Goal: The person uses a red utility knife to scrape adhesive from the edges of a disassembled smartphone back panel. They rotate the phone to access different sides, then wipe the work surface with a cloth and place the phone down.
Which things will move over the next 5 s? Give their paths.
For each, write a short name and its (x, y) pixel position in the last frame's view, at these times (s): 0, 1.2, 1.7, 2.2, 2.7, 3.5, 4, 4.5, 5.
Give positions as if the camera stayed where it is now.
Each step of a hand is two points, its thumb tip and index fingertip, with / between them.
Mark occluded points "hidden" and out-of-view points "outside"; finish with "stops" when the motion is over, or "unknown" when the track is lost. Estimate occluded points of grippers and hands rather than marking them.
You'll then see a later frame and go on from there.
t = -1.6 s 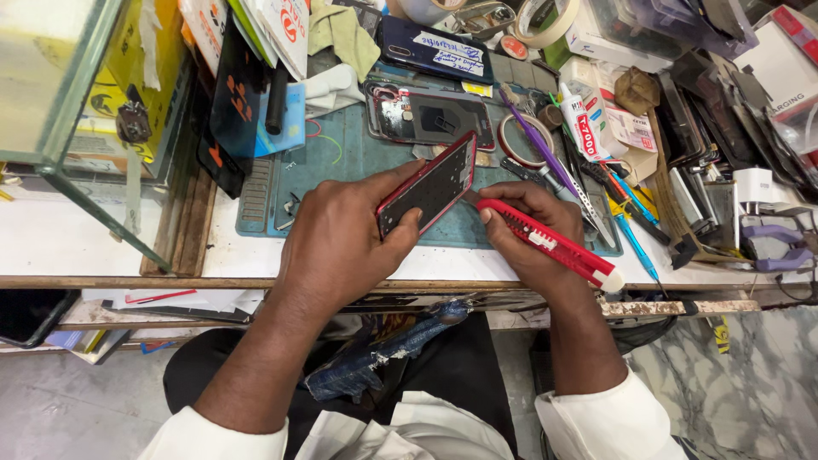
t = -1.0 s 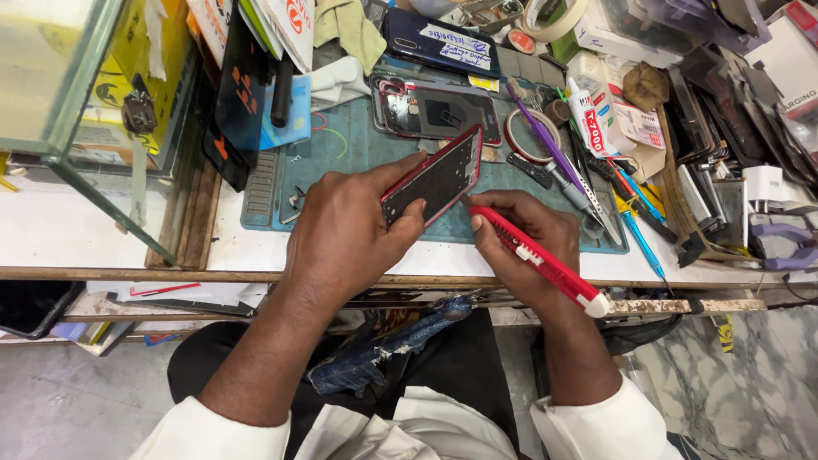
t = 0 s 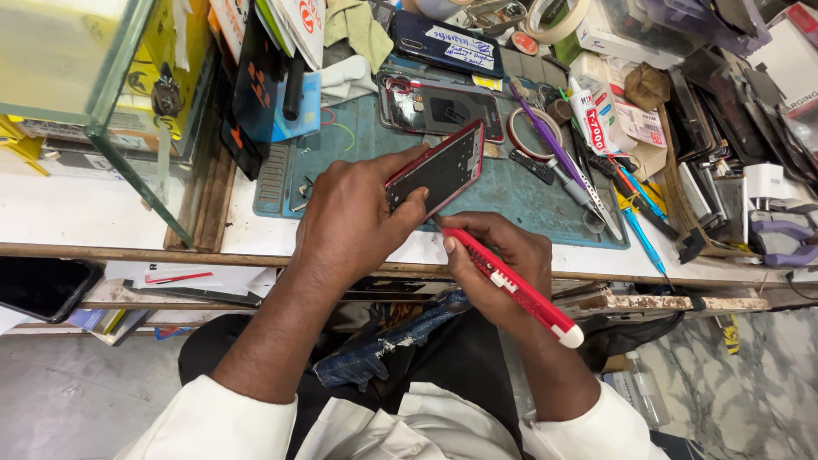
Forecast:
red utility knife: (511, 284) (535, 271) (492, 293) (499, 292) (530, 270) (539, 278) (528, 272) (531, 268) (528, 279)
right hand: (450, 240)/(452, 221) (469, 240)/(473, 220) (423, 262)/(426, 239) (425, 258)/(429, 236) (450, 245)/(450, 224) (479, 225)/(489, 204) (458, 241)/(461, 221) (457, 239)/(461, 218) (461, 238)/(465, 216)

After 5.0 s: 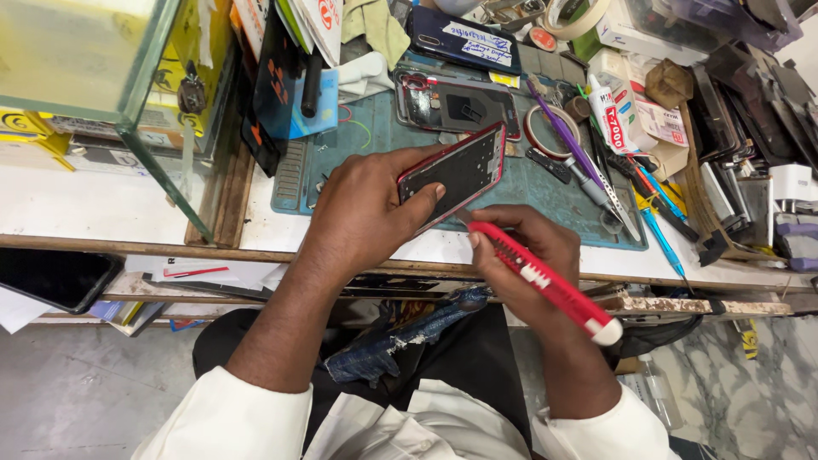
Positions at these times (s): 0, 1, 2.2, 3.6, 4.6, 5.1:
red utility knife: (542, 279) (545, 271) (549, 255) (508, 299) (500, 278) (494, 282)
left hand: (442, 190)/(443, 148) (438, 190)/(440, 150) (435, 194)/(436, 152) (437, 189)/(440, 148) (422, 167)/(425, 149) (418, 169)/(422, 153)
right hand: (474, 237)/(479, 214) (479, 227)/(481, 207) (476, 224)/(477, 206) (437, 251)/(437, 228) (424, 247)/(424, 223) (420, 248)/(420, 223)

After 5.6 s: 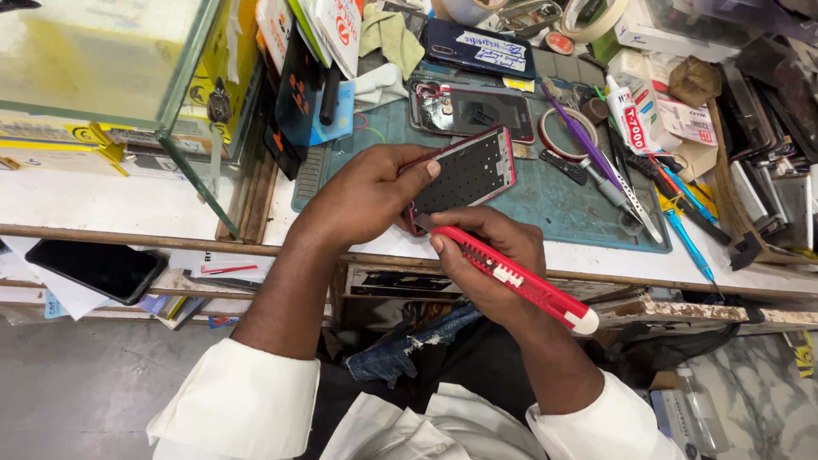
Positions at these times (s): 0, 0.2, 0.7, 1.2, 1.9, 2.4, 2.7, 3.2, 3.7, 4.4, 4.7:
red-edged smartphone frame: (459, 179) (458, 179) (461, 179) (462, 179) (462, 179) (462, 178) (460, 180) (489, 133) (495, 110) (485, 137) (472, 142)
red utility knife: (513, 277) (512, 279) (515, 287) (517, 281) (520, 280) (527, 284) (560, 283) (601, 293) (588, 276) (584, 272) (588, 266)
left hand: (437, 165)/(448, 165) (437, 168)/(446, 167) (438, 166)/(441, 165) (439, 167)/(443, 162) (444, 162)/(448, 155) (437, 166)/(444, 160) (436, 171)/(439, 164) (461, 176)/(450, 126) (472, 161)/(468, 115) (473, 176)/(458, 129) (462, 185)/(458, 147)
right hand: (436, 240)/(440, 218) (437, 240)/(438, 219) (438, 246)/(438, 228) (439, 244)/(438, 225) (437, 243)/(439, 224) (437, 252)/(437, 236) (477, 240)/(481, 224) (524, 241)/(528, 225) (515, 232)/(521, 216) (513, 229)/(518, 211) (516, 224)/(521, 206)

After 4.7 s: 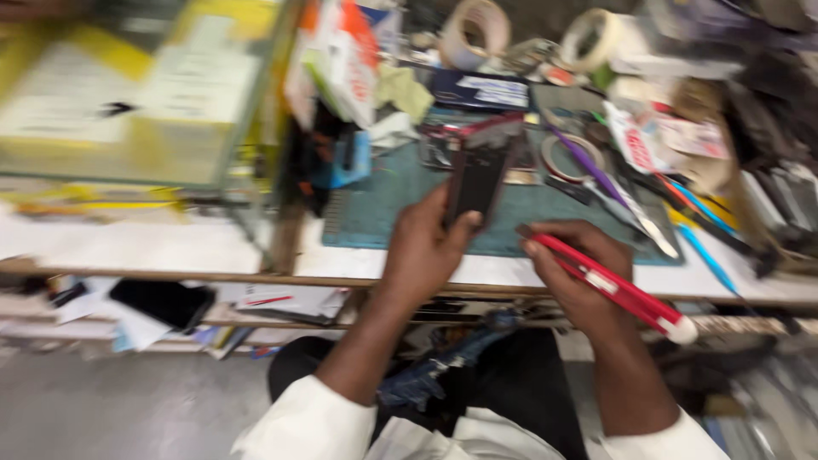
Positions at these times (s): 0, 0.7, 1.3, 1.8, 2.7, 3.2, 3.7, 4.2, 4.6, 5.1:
red-edged smartphone frame: (483, 172) (466, 167) (471, 164) (471, 164) (461, 166) (455, 187) (499, 331) (464, 336) (485, 319) (519, 211)
red utility knife: (608, 284) (586, 241) (585, 238) (585, 239) (574, 245) (656, 250) (648, 196) (575, 218) (599, 219) (599, 219)
left hand: (476, 212)/(470, 178) (472, 205)/(464, 179) (473, 206)/(466, 175) (473, 205)/(466, 173) (467, 205)/(460, 181) (474, 219)/(472, 189) (503, 366)/(516, 317) (461, 378)/(483, 317) (484, 329)/(499, 303) (402, 160)/(478, 181)
right hand: (532, 246)/(536, 228) (517, 225)/(518, 201) (515, 230)/(519, 209) (511, 232)/(515, 215) (502, 235)/(506, 218) (592, 207)/(577, 219) (583, 234)/(617, 247) (583, 242)/(612, 233) (556, 358)/(506, 241) (546, 255)/(537, 164)

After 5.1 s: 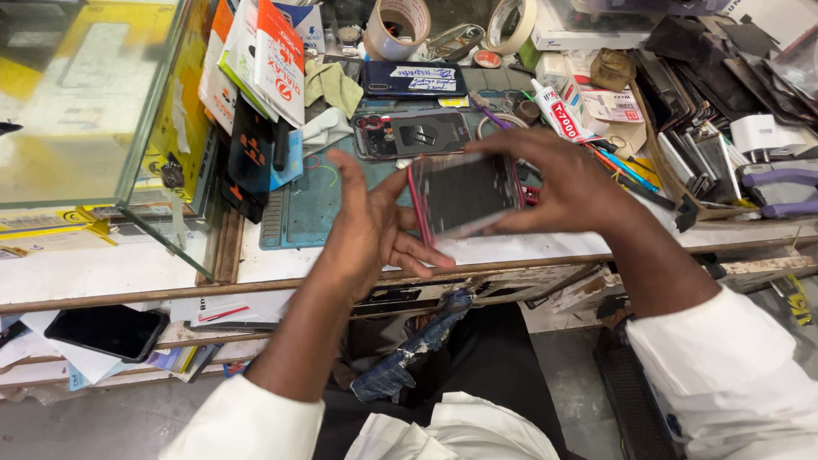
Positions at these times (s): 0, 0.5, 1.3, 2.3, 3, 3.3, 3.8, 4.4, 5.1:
red-edged smartphone frame: (467, 194) (435, 111) hidden (437, 124) stops
light green cloth: (332, 87) (332, 87) (318, 75) (426, 35) (411, 183) (523, 207) (404, 219) (355, 189) (340, 205)
small metal screwdriver bit: (355, 235) (355, 235) (355, 235) hidden hidden hidden (310, 216) (290, 212) (287, 209)
left hand: (339, 156)/(424, 169) (437, 307)/(448, 291) (349, 217)/(335, 198) (376, 237)/(346, 203) (346, 234)/(333, 232) (336, 227)/(325, 226) (315, 221)/(305, 222) (307, 221)/(300, 219) (304, 218)/(298, 217)
right hand: (497, 233)/(476, 147) (455, 152)/(458, 89) (322, 143)/(305, 115) (420, 35)/(429, 16) (439, 193)/(427, 175) (520, 211)/(510, 192) (430, 228)/(420, 216) (383, 195)/(369, 188) (370, 211)/(344, 208)

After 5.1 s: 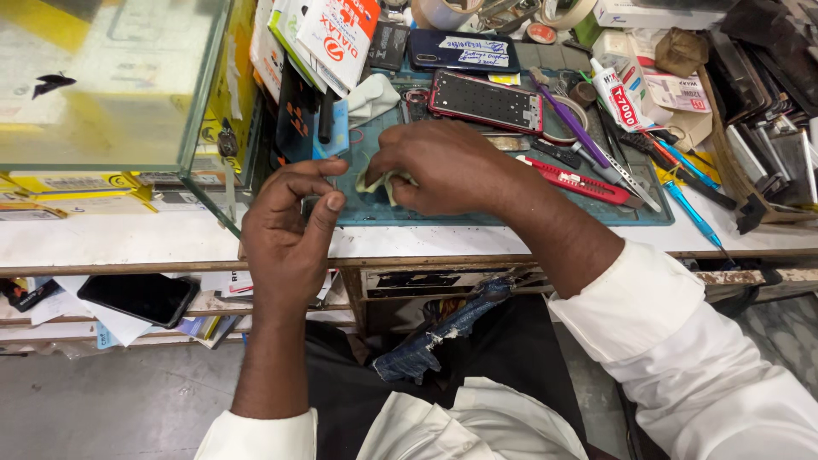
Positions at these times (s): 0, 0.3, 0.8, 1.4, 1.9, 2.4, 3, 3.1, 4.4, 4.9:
light green cloth: (380, 183) (374, 212) (438, 207) (474, 182) (362, 224) (537, 206) (446, 221) (506, 222) (554, 226) (520, 195)
small metal screwdriver bit: (334, 185) (334, 185) (338, 186) (348, 190) (337, 183) (344, 185) (344, 189) (345, 191) (365, 184) hidden
left hand: (341, 194)/(335, 193) (341, 197)/(334, 196) (345, 197)/(338, 197) (355, 199)/(347, 200) (339, 195)/(335, 195) (345, 196)/(340, 197) (347, 202)/(343, 201) (347, 205)/(342, 204) (362, 195)/(350, 194) (356, 188)/(339, 194)
right hand: (404, 190)/(378, 186) (399, 214)/(374, 213) (453, 203)/(422, 203) (482, 198)/(469, 181) (395, 227)/(373, 209) (542, 221)/(529, 203) (495, 240)/(457, 223) (545, 238)/(518, 224) (577, 257)/(557, 239) (525, 205)/(516, 182)

